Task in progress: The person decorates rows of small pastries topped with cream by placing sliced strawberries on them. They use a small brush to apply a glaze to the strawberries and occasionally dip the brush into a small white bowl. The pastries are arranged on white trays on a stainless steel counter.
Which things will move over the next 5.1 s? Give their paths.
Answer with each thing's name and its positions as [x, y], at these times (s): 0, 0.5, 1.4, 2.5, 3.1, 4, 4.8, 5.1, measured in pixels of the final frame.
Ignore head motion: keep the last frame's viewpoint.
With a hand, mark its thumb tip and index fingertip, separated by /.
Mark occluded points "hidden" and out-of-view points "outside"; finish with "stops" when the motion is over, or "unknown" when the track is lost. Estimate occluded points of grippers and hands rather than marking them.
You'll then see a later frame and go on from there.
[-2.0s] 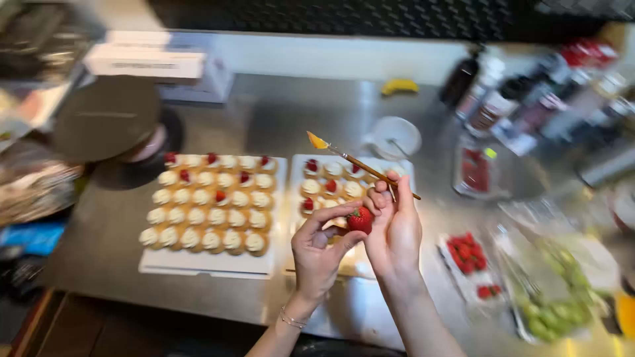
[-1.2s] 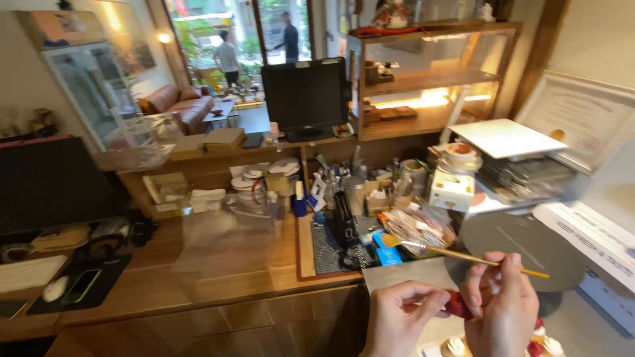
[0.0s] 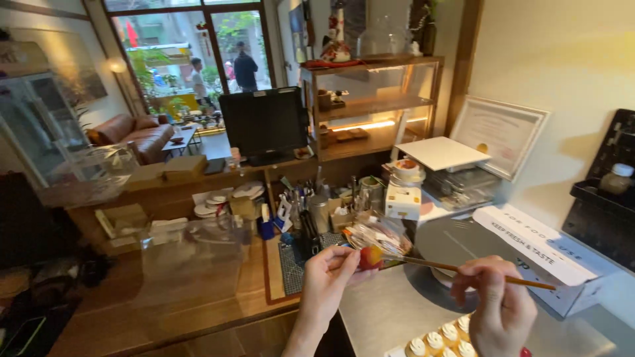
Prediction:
small wooden-handled brush: [458, 270] [410, 254] [412, 263] [458, 309] [475, 296] outside [563, 285] [595, 285]
red strawberry: [369, 258] [335, 237] [347, 232] [387, 245] [392, 245] [590, 344] [433, 269] [473, 271]
left hand: [357, 255]/[361, 257] [329, 239]/[332, 234] [338, 232]/[342, 228] [375, 243]/[378, 240] [382, 242]/[384, 242] [568, 330]/[568, 332] [420, 264]/[425, 263] [459, 265]/[461, 263]
right hand: [496, 271]/[467, 271] [435, 254]/[412, 261] [427, 271]/[411, 266] [470, 325]/[455, 309] [492, 304]/[469, 295] outside [626, 279]/[580, 290] outside/[629, 293]

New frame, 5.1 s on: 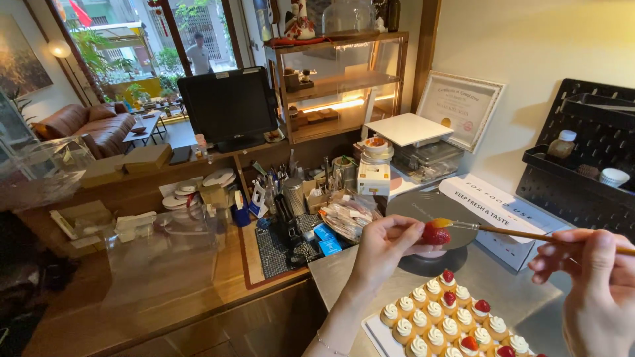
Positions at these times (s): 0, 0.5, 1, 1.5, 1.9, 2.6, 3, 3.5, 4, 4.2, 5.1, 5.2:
small wooden-handled brush: [536, 236] outside hidden hidden hidden hidden hidden hidden hidden outside outside outside
red strawberry: [435, 234] [528, 266] outside outside outside outside outside outside outside stops
left hand: [422, 229]/[424, 228] [508, 254]/[511, 257] outside outside outside outside outside outside outside outside outside outside
right hand: [607, 234]/[562, 240] outside unknown

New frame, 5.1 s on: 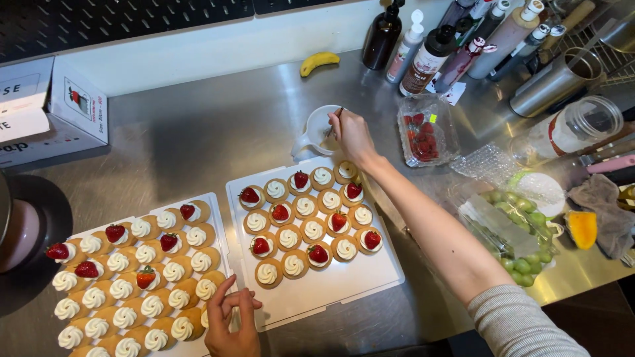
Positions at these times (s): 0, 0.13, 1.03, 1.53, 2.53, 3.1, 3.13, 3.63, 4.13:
small wooden-handled brush: [335, 121] [331, 126] outside [634, 341] [357, 234] [148, 301] [143, 300] [138, 286] [178, 319]
red strawberry: [476, 260] [476, 260] [476, 260] [450, 245] [374, 301] [166, 355] [161, 354] [155, 330] [115, 325]
left hand: [243, 291]/[231, 276] [240, 292]/[223, 278] [457, 304]/[453, 282] [455, 252]/[444, 236] [382, 331]/[367, 318] outside outside [139, 343]/[144, 327] [93, 333]/[105, 320]
right hand: [330, 115]/[333, 130] [326, 118]/[333, 139] outside outside [405, 235]/[387, 240] [191, 284]/[170, 291] [187, 284]/[166, 291] [178, 276]/[159, 278] [207, 316]/[200, 314]

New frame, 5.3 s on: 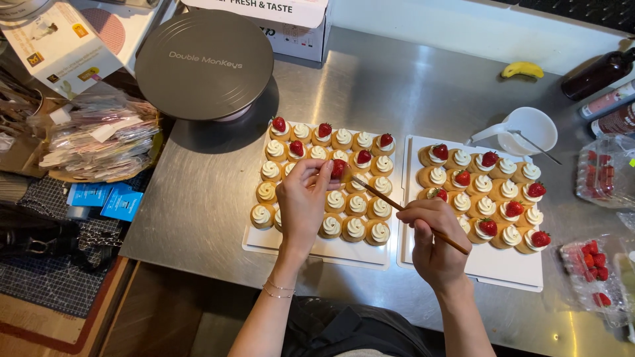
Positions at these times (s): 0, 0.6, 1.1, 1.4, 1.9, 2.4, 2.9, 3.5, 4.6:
small wooden-handled brush: [407, 212] [412, 210] [414, 194] [409, 161] [248, 135] [285, 128] [228, 143] [108, 261] outside
red strawberry: [337, 169] [335, 168] [331, 172] [309, 167] [138, 237] [152, 224] [82, 261] outside outside
left hand: [329, 165]/[329, 166] [326, 167]/[327, 167] [321, 166]/[321, 164] [297, 164]/[298, 161] [109, 246]/[119, 242] [123, 231]/[135, 224] [54, 272]/[61, 266] outside outside
right hand: [420, 223]/[399, 215] [438, 232]/[409, 216] [451, 200]/[416, 199] [455, 153]/[420, 163] [265, 100]/[252, 129] [312, 91]/[300, 115] [249, 106]/[238, 131] [116, 217]/[114, 243] [293, 347]/[277, 356]

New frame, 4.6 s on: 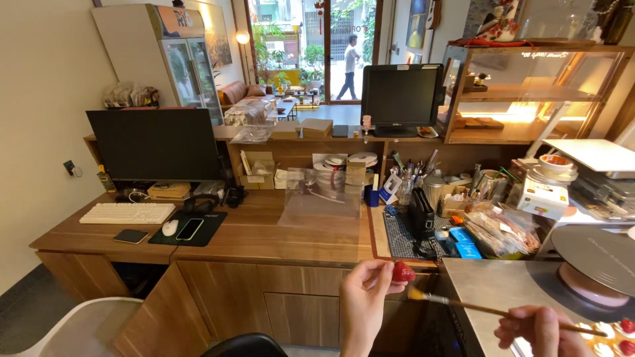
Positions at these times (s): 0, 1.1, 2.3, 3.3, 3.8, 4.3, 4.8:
small wooden-handled brush: [506, 314] outside outside outside outside hidden hidden
red strawberry: [403, 273] outside [568, 331] hidden hidden hidden hidden
left hand: [391, 266]/[394, 267] outside [577, 324]/[575, 323] outside outside outside unknown
right hand: [545, 306]/[512, 313] outside outside outside outside unknown

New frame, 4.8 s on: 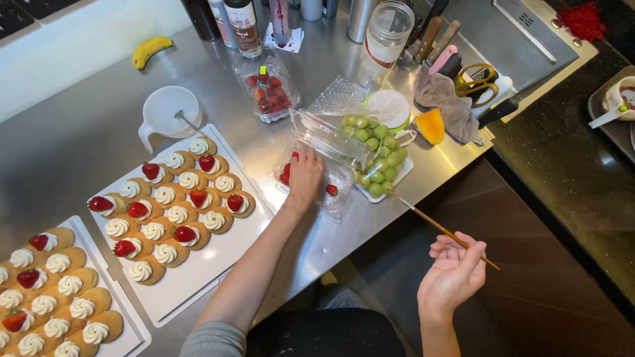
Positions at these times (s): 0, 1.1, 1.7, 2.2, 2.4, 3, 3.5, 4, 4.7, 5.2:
small wooden-handled brush: [442, 228] [231, 197] outside [34, 331] outside outside outside outside outside [26, 277]
red strawberry: hidden [221, 266] outside outside outside outside outside outside outside outside
left hand: [313, 165]/[315, 164] [225, 282]/[202, 255] outside outside outside outside outside outside outside outside
right hand: [483, 244]/[457, 235] [276, 200]/[256, 200] [56, 287]/[30, 300] [48, 313]/[52, 322] outside/[7, 346] outside outside outside outside [31, 258]/[37, 267]

